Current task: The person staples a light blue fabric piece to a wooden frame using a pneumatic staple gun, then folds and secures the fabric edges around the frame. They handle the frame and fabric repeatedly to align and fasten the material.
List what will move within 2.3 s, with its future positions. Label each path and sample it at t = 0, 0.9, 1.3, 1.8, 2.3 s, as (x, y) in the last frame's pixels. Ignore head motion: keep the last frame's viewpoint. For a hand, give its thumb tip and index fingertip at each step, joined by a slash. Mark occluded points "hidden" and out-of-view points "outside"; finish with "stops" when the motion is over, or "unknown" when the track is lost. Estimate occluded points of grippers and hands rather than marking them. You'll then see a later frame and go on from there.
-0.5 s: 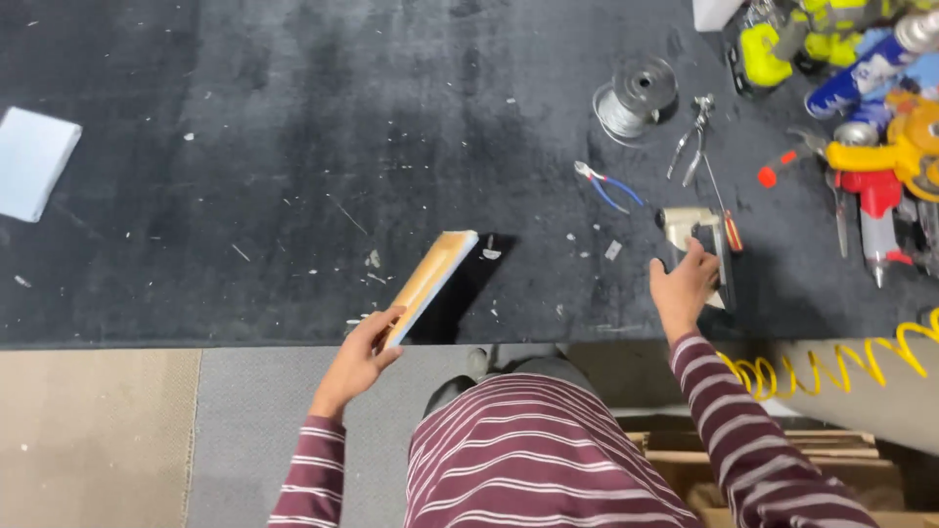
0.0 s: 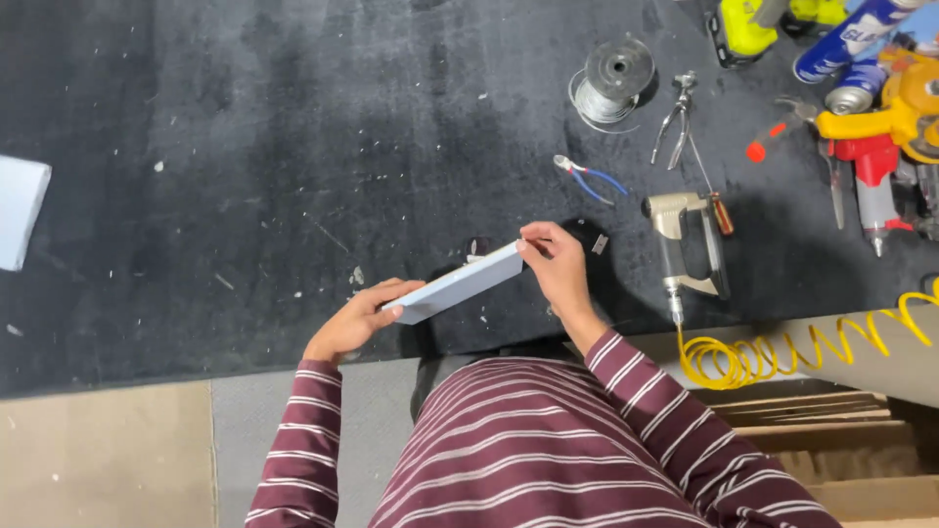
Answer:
wooden frame with light blue fabric: (458, 283) (430, 286) (422, 296) (424, 299) (435, 292)
left hand: (405, 305)/(427, 287) (534, 253)/(529, 239) (533, 258)/(549, 242) (531, 263)/(544, 249) (541, 255)/(542, 259)
right hand: (519, 245)/(522, 229) (524, 243)/(525, 234) (534, 255)/(524, 241) (532, 261)/(526, 249) (525, 262)/(522, 248)

